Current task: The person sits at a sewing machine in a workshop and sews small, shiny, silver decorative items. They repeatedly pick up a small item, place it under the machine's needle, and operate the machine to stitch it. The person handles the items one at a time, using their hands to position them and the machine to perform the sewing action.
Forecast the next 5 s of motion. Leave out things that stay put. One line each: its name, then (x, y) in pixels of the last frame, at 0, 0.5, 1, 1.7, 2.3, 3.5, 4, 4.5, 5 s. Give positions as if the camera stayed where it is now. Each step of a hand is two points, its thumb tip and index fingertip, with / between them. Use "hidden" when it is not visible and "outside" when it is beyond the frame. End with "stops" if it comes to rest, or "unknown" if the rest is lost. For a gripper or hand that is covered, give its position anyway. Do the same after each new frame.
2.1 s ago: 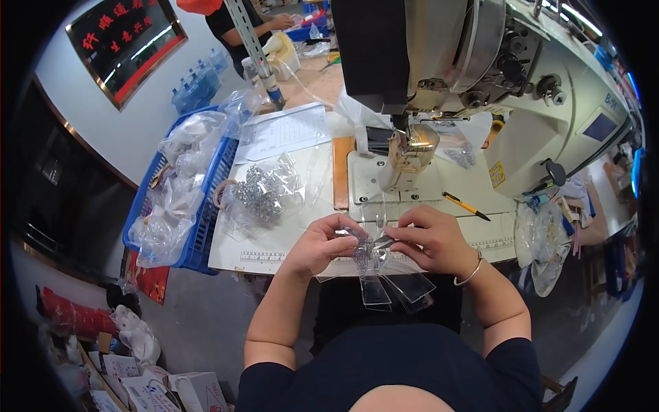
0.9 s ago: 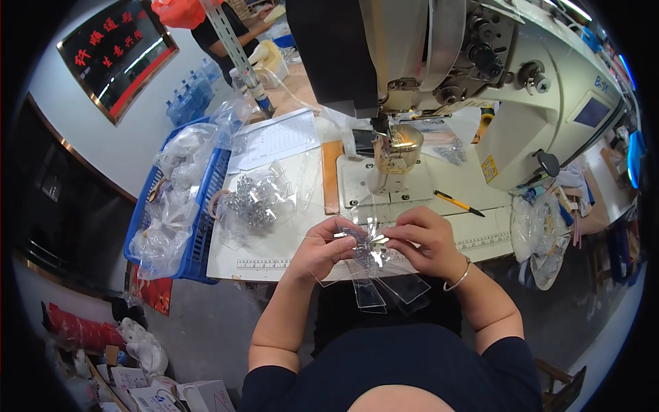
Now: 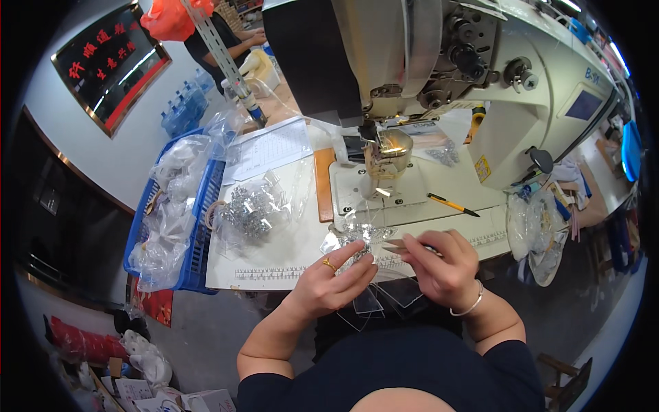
silver ornament on clear strap: (357, 250) (361, 251) (359, 250) (220, 195) (259, 202) hidden hidden hidden hidden
green-handled thread snips: (406, 247) (392, 242) (380, 241) (485, 215) hidden hidden hidden (491, 215) (491, 215)
left hand: (356, 276)/(371, 267) (357, 276)/(373, 266) (360, 272)/(372, 267) (228, 189)/(217, 185) (242, 197)/(227, 186) (340, 282)/(339, 274) (342, 284)/(340, 275) (339, 281)/(339, 275) (365, 295)/(359, 277)
right hand: (411, 256)/(410, 238) (391, 251)/(391, 238) (387, 249)/(387, 238) (483, 215)/(486, 208) (464, 203)/(465, 193) (369, 103)/(371, 99) (365, 111)/(369, 106) (412, 103)/(413, 90) (453, 179)/(461, 155)

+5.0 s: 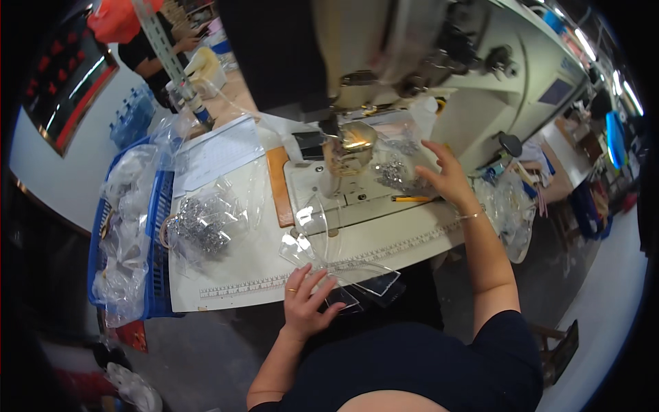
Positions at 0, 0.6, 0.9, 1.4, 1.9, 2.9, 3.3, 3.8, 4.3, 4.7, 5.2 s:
yellow and black pen: (414, 199) (414, 199) (414, 199) (432, 210) (432, 202) stops
silver rhinestone butterfly ornament: hidden (420, 185) (450, 153) (359, 240) (357, 245) (440, 224) (435, 216) (367, 237) (355, 239) (363, 226) (360, 226)
stack of clear plastic straps: (324, 263) (340, 264) (346, 266) (346, 266) (346, 266) (339, 264) (335, 266) (334, 270) (336, 271) (336, 269) (242, 257)
left hand: (341, 298)/(332, 281) (380, 302)/(371, 276) (386, 282)/(379, 256) (340, 241)/(345, 227) (345, 257)/(341, 239) (333, 293)/(340, 262) (330, 291)/(326, 264) (309, 255)/(297, 236) (313, 257)/(306, 247) (307, 249)/(300, 238) (202, 216)/(204, 201)
right hand: (419, 169)/(425, 144) (435, 192)/(437, 184) (455, 164)/(461, 161) (423, 225)/(422, 211) (367, 260)/(361, 237) (442, 233)/(442, 221) (434, 231)/(434, 215) (369, 262)/(370, 233) (350, 263)/(357, 228) (362, 246)/(368, 216) (361, 254)/(359, 222)

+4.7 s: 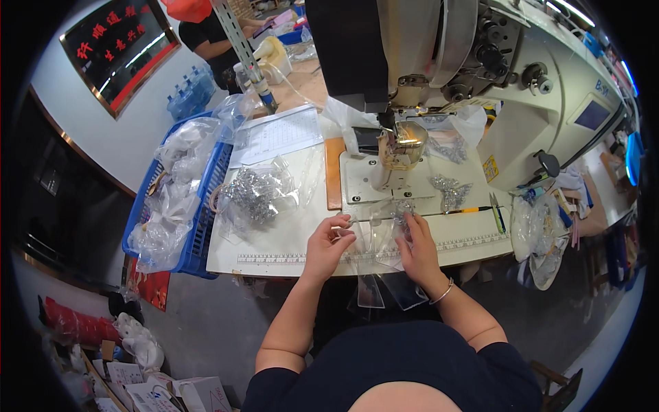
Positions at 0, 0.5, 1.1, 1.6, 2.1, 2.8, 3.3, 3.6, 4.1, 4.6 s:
silver rhinestone butterfly ornament: (403, 221) (400, 222) (433, 220) (376, 202) (337, 208) (328, 218) (354, 235) (518, 230) (393, 192) (384, 229)
stack of clear plastic straps: (371, 257) (286, 228) (354, 248) (355, 250) (354, 253) (355, 254) (350, 250) (351, 248) (356, 243) (356, 243)
single clear plastic strap: hidden hidden hidden hidden hidden hidden hidden (469, 255) (380, 230) (389, 250)
left hand: (347, 234)/(342, 222) (257, 184)/(262, 171) (338, 224)/(326, 206) (338, 224)/(331, 215) (328, 220)/(328, 208) (334, 220)/(337, 215) (319, 221)/(321, 212) (321, 228)/(328, 215) (350, 257)/(358, 244) (366, 250)/(377, 233)
right hand: (399, 240)/(409, 213) (397, 248)/(400, 218) (429, 231)/(435, 213) (377, 220)/(378, 203) (343, 219)/(341, 201) (348, 223)/(339, 211) (376, 232)/(375, 226) (496, 223)/(505, 221) (405, 215)/(410, 205) (384, 237)/(384, 239)

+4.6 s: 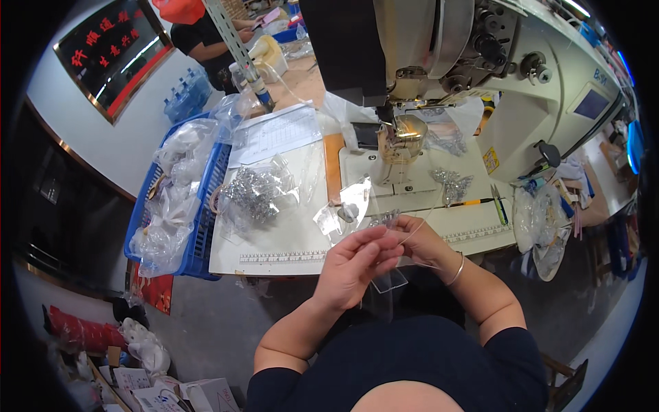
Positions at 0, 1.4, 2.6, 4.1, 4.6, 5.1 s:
silver rhinestone butterfly ornament: (385, 224) (383, 240) stops
left hand: (368, 246)/(379, 228) (370, 242)/(367, 236) (371, 244)/(368, 237) (373, 244)/(365, 237) (371, 246)/(373, 239) (377, 243)/(368, 226)
right hand: (386, 232)/(386, 233) (390, 225)/(386, 246) (391, 228)/(384, 245) (381, 249)/(379, 245) (380, 245)/(380, 246) (381, 247)/(383, 249)

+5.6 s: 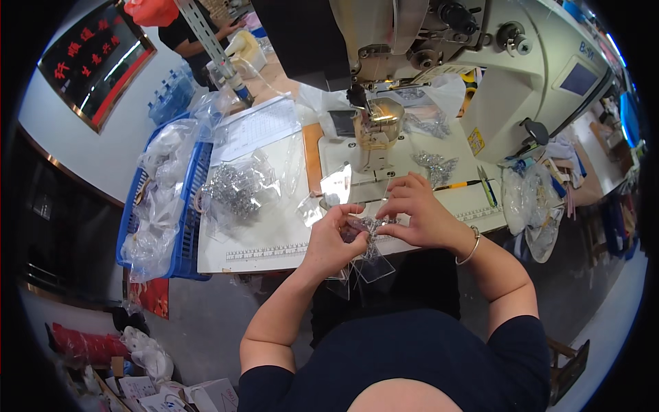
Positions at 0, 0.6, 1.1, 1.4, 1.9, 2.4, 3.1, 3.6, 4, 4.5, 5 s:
green-handled thread snips: (487, 187) (487, 187) (487, 187) (487, 187) (487, 187) (487, 187) (487, 187) (487, 187) (487, 187) (494, 170) (379, 224)
silver rhinestone butterfly ornament: (370, 231) (371, 229) (379, 192) (378, 193) (375, 158) (366, 129) (369, 126) (367, 126) (354, 186) (367, 229) (361, 239)
single clear plastic strap: (362, 243) (362, 242) (366, 209) (365, 213) (362, 184) (354, 155) (355, 152) (355, 152) (359, 200) (367, 235) (359, 246)
left hand: (365, 235)/(360, 211) (372, 230)/(376, 214) (377, 202)/(383, 188) (373, 201)/(378, 189) (370, 146)/(369, 152) (357, 91)/(364, 88) (353, 93)/(361, 84) (354, 87)/(361, 81) (341, 189)/(346, 182) (362, 229)/(362, 216) (356, 241)/(355, 226)
right hand: (384, 232)/(385, 218) (384, 222)/(388, 218) (401, 187)/(411, 185) (397, 189)/(405, 186) (394, 146)/(396, 151) (382, 118)/(390, 123) (388, 117)/(389, 117) (386, 116)/(387, 116) (447, 159)/(446, 150) (495, 180)/(492, 170) (387, 231)/(388, 217)

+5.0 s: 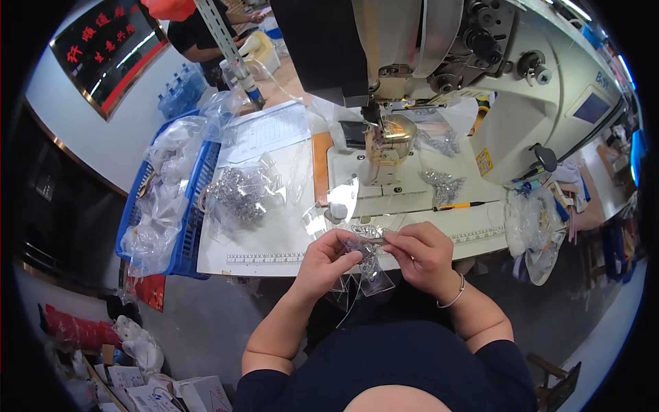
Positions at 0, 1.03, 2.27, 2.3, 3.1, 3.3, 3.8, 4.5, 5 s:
green-handled thread snips: (383, 241) (409, 249) (493, 201) (498, 212) (378, 239) (406, 227) (431, 231) (415, 221) (413, 222)
silver rhinestone butterfly ornament: (364, 254) (364, 243) (349, 238) (348, 236) (361, 246) (350, 242) (341, 232) (360, 233) (358, 235)
single clear plastic strap: (361, 261) (370, 249) (354, 247) (353, 246) (360, 252) (352, 248) (342, 239) (358, 240) (357, 242)
left hand: (358, 256)/(359, 241) (354, 254)/(359, 258) (343, 249)/(340, 236) (340, 245)/(336, 230) (357, 254)/(358, 236) (346, 248)/(343, 228) (355, 248)/(331, 217) (352, 248)/(342, 221) (360, 247)/(343, 223)
right hand: (390, 249)/(392, 235) (415, 260)/(416, 242) (450, 217)/(448, 205) (455, 221)/(455, 208) (383, 244)/(385, 227) (394, 235)/(401, 213) (406, 237)/(428, 205) (388, 227)/(390, 220) (387, 228)/(388, 220)

